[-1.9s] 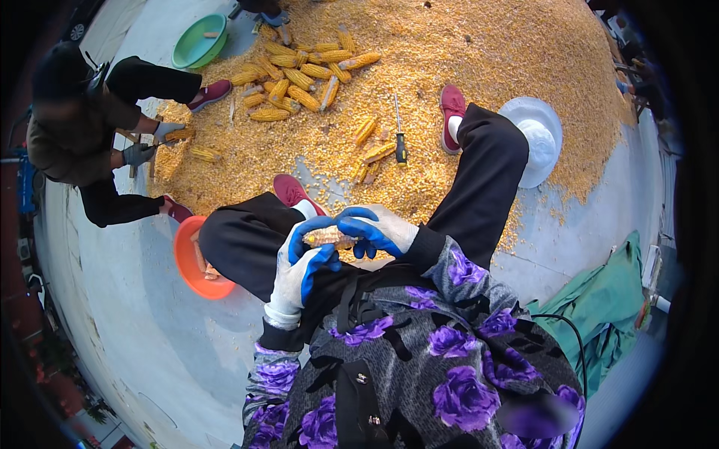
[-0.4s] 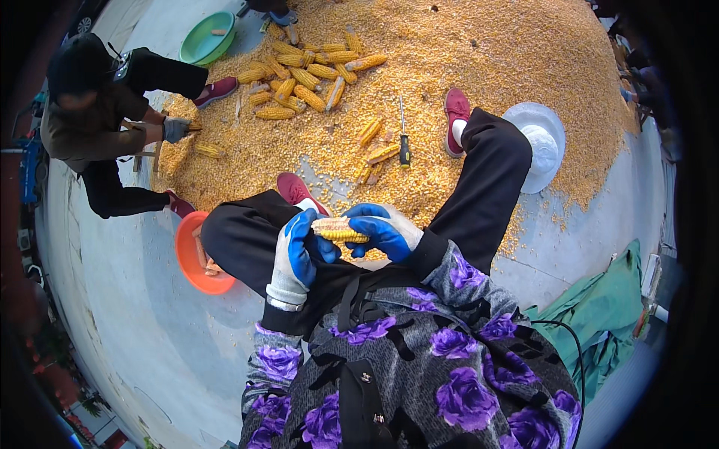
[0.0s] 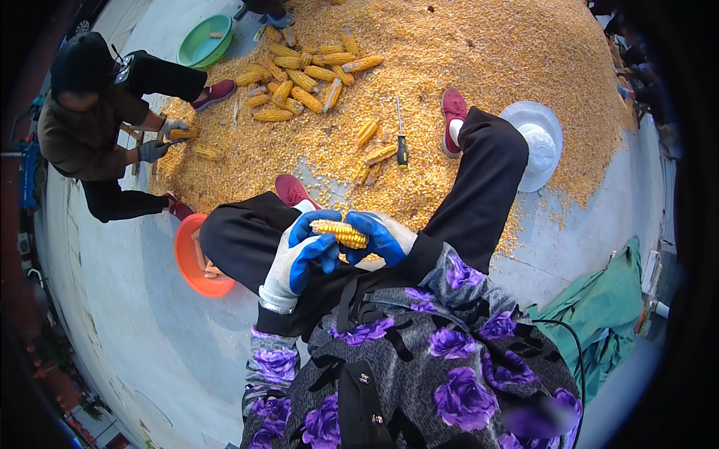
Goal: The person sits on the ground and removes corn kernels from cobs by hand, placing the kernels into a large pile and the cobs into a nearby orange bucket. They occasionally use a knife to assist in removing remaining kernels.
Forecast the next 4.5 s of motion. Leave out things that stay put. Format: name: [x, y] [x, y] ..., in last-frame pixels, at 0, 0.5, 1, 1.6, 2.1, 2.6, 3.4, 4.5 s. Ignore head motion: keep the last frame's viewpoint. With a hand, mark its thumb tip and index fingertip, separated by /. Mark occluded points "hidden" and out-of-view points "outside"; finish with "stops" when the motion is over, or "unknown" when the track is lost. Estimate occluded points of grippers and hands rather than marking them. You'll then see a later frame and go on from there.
partly shelled corn cob: [339, 233] [336, 239] [332, 237] [326, 233] [338, 234] [333, 233] [334, 228] [338, 197]
left hand: [330, 234]/[337, 217] [334, 242]/[340, 222] [335, 239]/[337, 224] [311, 224]/[321, 221] [318, 222]/[327, 220] [314, 220]/[324, 220] [314, 214]/[322, 221] [312, 206]/[331, 206]
right hand: [352, 216]/[329, 230] [331, 232]/[318, 233] [330, 235]/[329, 228] [328, 237]/[332, 235] [337, 230]/[337, 229] [338, 221]/[341, 236] [340, 219]/[340, 221] [339, 205]/[331, 198]

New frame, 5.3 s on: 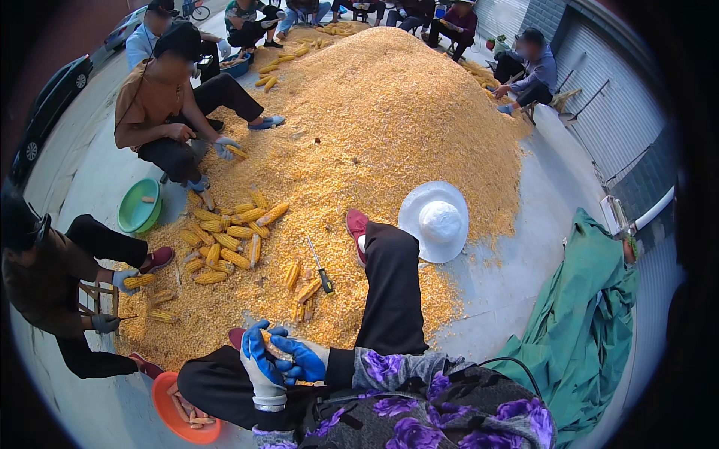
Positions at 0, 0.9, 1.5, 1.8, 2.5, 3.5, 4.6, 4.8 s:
partly shelled corn cob: [274, 345] [282, 351] [284, 351] [280, 347] [251, 335] hidden hidden hidden
long yellow corn cob: [308, 290] [308, 290] [308, 290] [308, 290] [308, 290] [305, 282] [252, 336] [254, 341]
left hand: [252, 334]/[265, 325] [266, 326]/[269, 321] [264, 335]/[264, 328] [268, 333]/[266, 330] [226, 334]/[236, 323] [170, 363]/[161, 362] [231, 314]/[251, 315] [229, 320]/[248, 321]
right hand: [276, 339]/[269, 353] [280, 340]/[274, 352] [286, 343]/[279, 354] [284, 342]/[281, 350] [285, 333]/[276, 351] [315, 298]/[313, 296] [260, 335]/[256, 329] [260, 333]/[254, 333]

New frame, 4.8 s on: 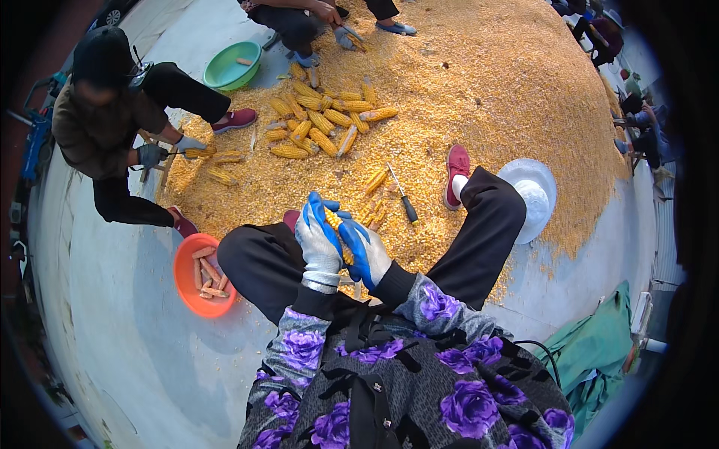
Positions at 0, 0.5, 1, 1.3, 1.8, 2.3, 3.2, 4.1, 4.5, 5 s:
long yellow corn cob: [338, 232] [347, 235] [336, 238] [329, 236] [332, 240] [333, 228] [345, 235] [368, 243] [370, 238] [373, 244]
left hand: [311, 198]/[331, 207] [319, 200]/[337, 205] [308, 202]/[320, 210] [300, 205]/[310, 210] [306, 202]/[317, 211] [300, 200]/[323, 203] [322, 201]/[337, 199] [353, 217]/[350, 224] [356, 211]/[359, 216] [368, 237]/[365, 220]
right hand: [343, 226]/[331, 223] [369, 213]/[340, 222] [349, 233]/[337, 242] [338, 239]/[336, 233] [343, 232]/[336, 238] [354, 227]/[338, 239] [358, 228]/[341, 234] [378, 233]/[362, 246] [382, 232]/[362, 243] [380, 228]/[367, 240]

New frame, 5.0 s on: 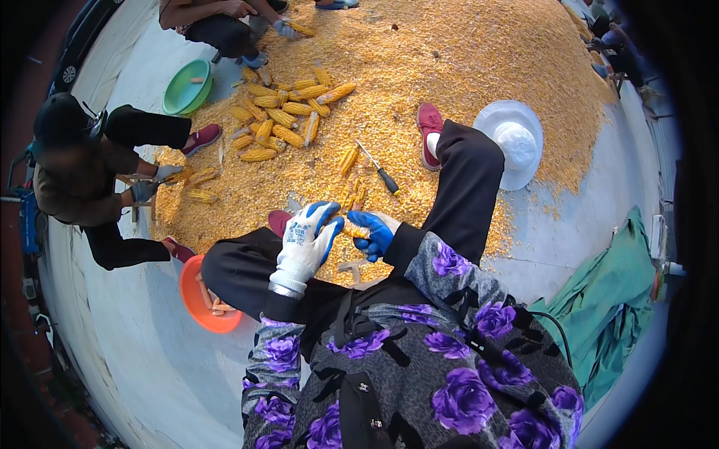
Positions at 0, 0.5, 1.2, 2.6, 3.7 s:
long yellow corn cob: [346, 228] [340, 223] [333, 227] [334, 232] [329, 226]
left hand: [335, 223]/[329, 206] [327, 222]/[342, 220] [313, 217]/[323, 233] [303, 212]/[316, 225] [310, 213]/[321, 220]
right hand: [350, 210]/[342, 226] [338, 208]/[335, 213] [341, 218]/[341, 235] [341, 222]/[339, 231] [332, 240]/[334, 209]

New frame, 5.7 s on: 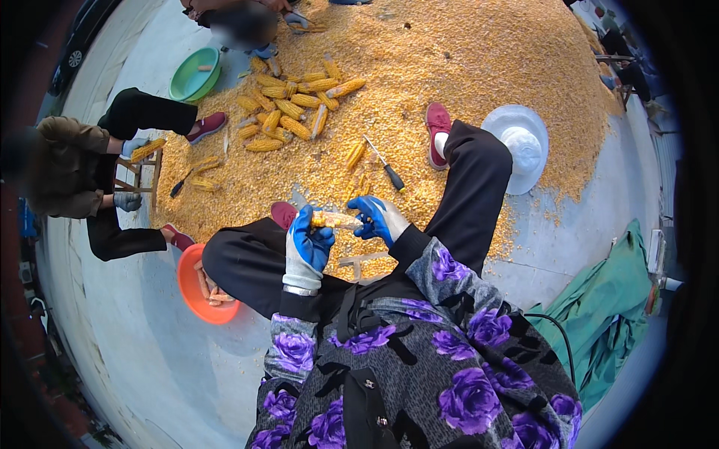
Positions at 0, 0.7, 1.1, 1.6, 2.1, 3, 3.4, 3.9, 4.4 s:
long yellow corn cob: [335, 220] [337, 221] [337, 216] [341, 224] [347, 239] [355, 226] [354, 227] [352, 230] [340, 213]
left hand: [303, 208]/[311, 211] [330, 208]/[335, 212] [317, 201]/[327, 205] [330, 228]/[326, 207] [349, 246]/[337, 223] [349, 215]/[342, 207] [340, 218]/[340, 201] [363, 227]/[342, 215] [322, 205]/[319, 202]
right hand: [360, 198]/[350, 209] [345, 210]/[341, 218] [343, 220]/[336, 208] [351, 242]/[342, 229] [346, 260]/[350, 256] [358, 244]/[362, 238] [361, 243]/[364, 237] [345, 238]/[344, 242] [362, 233]/[368, 225]

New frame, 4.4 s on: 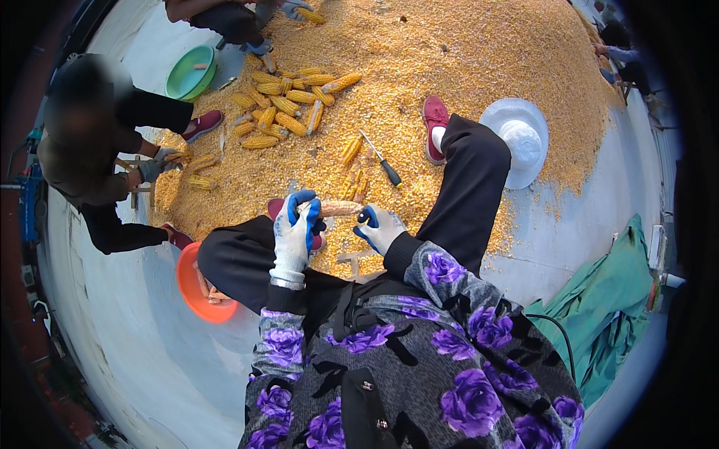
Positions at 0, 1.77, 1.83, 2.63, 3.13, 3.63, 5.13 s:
short yellow corn cob: hidden hidden hidden [326, 252] [327, 259] [336, 266] [335, 266]
left hand: [316, 201]/[314, 198] [210, 208]/[196, 197] [211, 208]/[198, 196] [337, 259]/[332, 239] [332, 271]/[327, 242] [343, 275]/[332, 251] [337, 270]/[329, 258]
right hand: [359, 229]/[365, 221] [360, 159]/[364, 159] [350, 154]/[355, 159] [338, 226]/[319, 246] [322, 256]/[320, 266] [336, 244]/[326, 269] [339, 260]/[333, 258]

